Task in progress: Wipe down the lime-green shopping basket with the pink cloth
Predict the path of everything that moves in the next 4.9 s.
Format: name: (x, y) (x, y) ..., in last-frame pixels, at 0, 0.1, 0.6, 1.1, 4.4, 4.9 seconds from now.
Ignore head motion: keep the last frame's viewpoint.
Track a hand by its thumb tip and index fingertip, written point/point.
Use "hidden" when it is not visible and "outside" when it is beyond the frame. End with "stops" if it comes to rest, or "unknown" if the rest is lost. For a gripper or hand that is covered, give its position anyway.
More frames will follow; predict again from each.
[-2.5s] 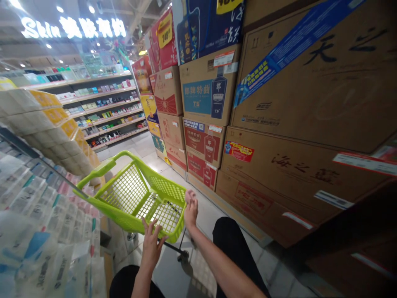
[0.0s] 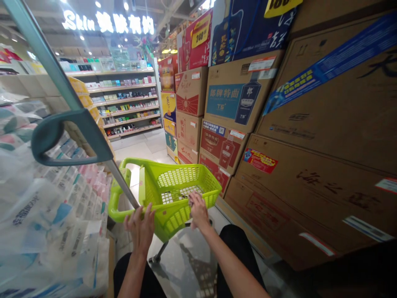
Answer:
lime-green shopping basket cart: (169, 195) (170, 194) (171, 193) (172, 190) (159, 188) (154, 184)
pink cloth: (193, 198) (200, 194) (184, 196) (184, 196) hidden (163, 190)
left hand: (152, 211)/(148, 204) (144, 210)/(136, 205) (143, 207)/(143, 208) (148, 207)/(148, 209) (153, 209)/(151, 203) (150, 209)/(148, 201)
right hand: (189, 202)/(186, 193) (196, 197)/(193, 189) (183, 203)/(176, 193) (183, 205)/(177, 192) unknown

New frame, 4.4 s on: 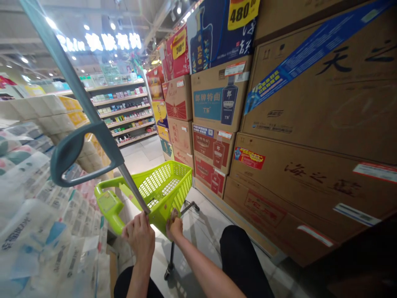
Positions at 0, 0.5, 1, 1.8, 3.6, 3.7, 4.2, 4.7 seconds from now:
lime-green shopping basket cart: (152, 195) (147, 192) (147, 192) (147, 188) (146, 191) (144, 189) (143, 191) (142, 192)
pink cloth: hidden (157, 196) (165, 220) (146, 215) (167, 228) (171, 204) (157, 209) (166, 204)
left hand: (146, 216)/(145, 210) (143, 217)/(142, 209) (141, 219)/(144, 210) (124, 224)/(133, 213) (147, 216)/(152, 209) (149, 217)/(153, 209) (134, 218)/(140, 212) (151, 221)/(153, 210)

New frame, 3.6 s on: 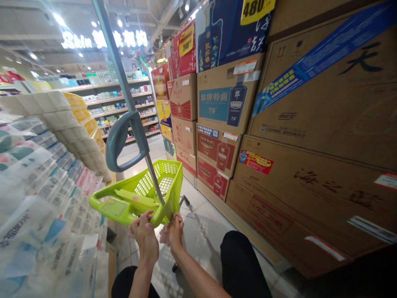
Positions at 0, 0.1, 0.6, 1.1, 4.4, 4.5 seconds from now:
pink cloth: (167, 231) (172, 207) (158, 212) (168, 208) hidden hidden
left hand: (147, 219)/(152, 211) (149, 220)/(154, 211) (134, 220)/(141, 214) (151, 224)/(153, 213) unknown
right hand: (172, 214)/(173, 206) (168, 220)/(169, 208) (164, 224)/(152, 215) (164, 222)/(156, 219) unknown

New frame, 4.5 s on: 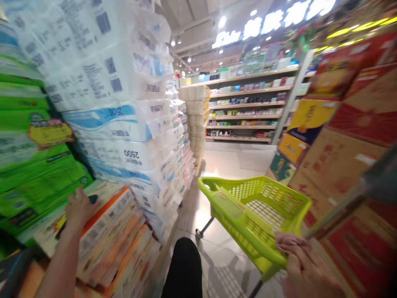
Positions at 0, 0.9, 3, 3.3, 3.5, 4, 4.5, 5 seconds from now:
lime-green shopping basket cart: hidden (269, 206) (272, 212) (266, 211) (257, 206) (251, 204) (254, 208) (262, 207)
pink cloth: hidden (272, 229) outside (353, 256) (327, 233) (303, 238) (320, 280) (335, 279)
left hand: (103, 196)/(86, 187) (243, 211)/(243, 199) (241, 216)/(238, 214) (311, 282)/(308, 263) (302, 278)/(289, 260) (286, 266)/(273, 252) (287, 268)/(277, 259) (296, 244)/(294, 242)

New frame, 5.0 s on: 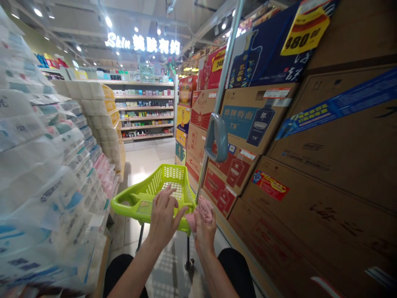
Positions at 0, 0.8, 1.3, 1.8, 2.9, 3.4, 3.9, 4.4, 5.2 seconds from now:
pink cloth: (201, 212) (217, 200) hidden hidden (182, 204) (181, 212) (181, 221) (185, 217) (193, 208)
left hand: (180, 206)/(179, 205) (191, 221)/(187, 210) (194, 228)/(188, 218) (193, 229)/(188, 218) (166, 225)/(165, 219) (168, 222)/(167, 217) (172, 217)/(169, 213) (186, 221)/(180, 215) (182, 222)/(179, 207)
right hand: (197, 208)/(206, 201) (218, 194)/(213, 191) unknown

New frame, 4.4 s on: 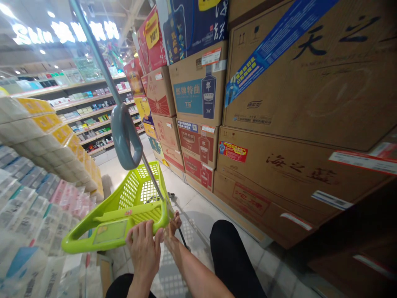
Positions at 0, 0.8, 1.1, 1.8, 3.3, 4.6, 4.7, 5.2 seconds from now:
lime-green shopping basket cart: (130, 207) (125, 205) (129, 203) (128, 205) (133, 201) (134, 214) stops
pink cloth: (164, 219) (165, 210) (158, 220) (170, 198) (163, 202) (167, 188) (168, 196) (166, 226)
left hand: (160, 228)/(154, 223) (155, 231)/(148, 216) (120, 238)/(109, 217) (143, 226)/(133, 211) (129, 243)/(136, 217) (168, 238)/(162, 229) (168, 238)/(161, 227) (149, 235)/(152, 214)

